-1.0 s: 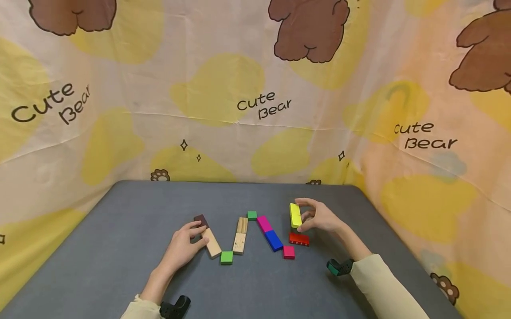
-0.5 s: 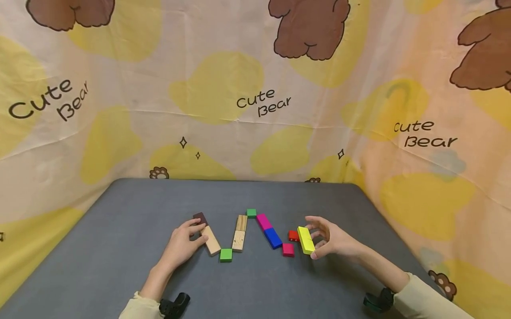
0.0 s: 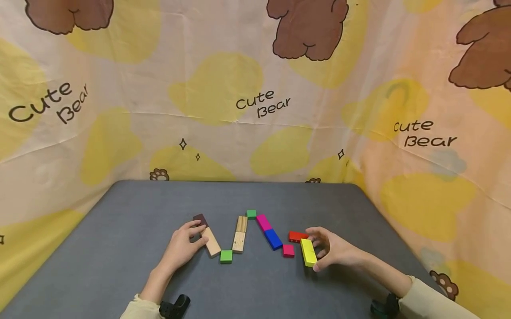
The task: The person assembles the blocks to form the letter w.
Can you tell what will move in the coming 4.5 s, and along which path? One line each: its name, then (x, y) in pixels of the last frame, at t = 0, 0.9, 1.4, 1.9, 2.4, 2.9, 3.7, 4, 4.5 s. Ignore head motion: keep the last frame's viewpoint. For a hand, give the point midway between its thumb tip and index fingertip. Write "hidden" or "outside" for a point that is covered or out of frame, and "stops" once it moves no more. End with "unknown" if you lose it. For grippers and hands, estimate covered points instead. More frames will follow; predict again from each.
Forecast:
yellow rectangular block: (308, 253) (302, 244) (301, 235) stops
red rectangular block: (298, 237) (294, 228) (291, 224) stops
right hand: (307, 249) (301, 242) (300, 235) (297, 232) (296, 233) (296, 233) (296, 234) (295, 230) (297, 225)

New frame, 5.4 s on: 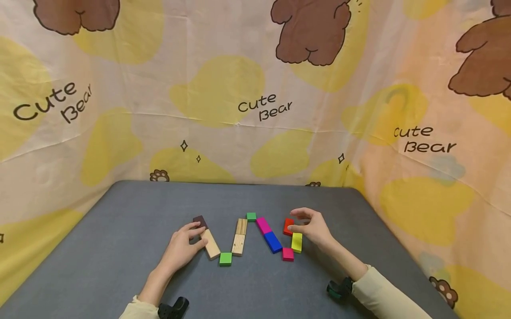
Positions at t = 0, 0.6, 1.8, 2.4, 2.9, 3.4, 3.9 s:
red rectangular block: (288, 226) (288, 226) (288, 226) (300, 215) (305, 218) (301, 219) (299, 218)
right hand: (287, 221) (285, 226) (283, 228) (295, 215) stops

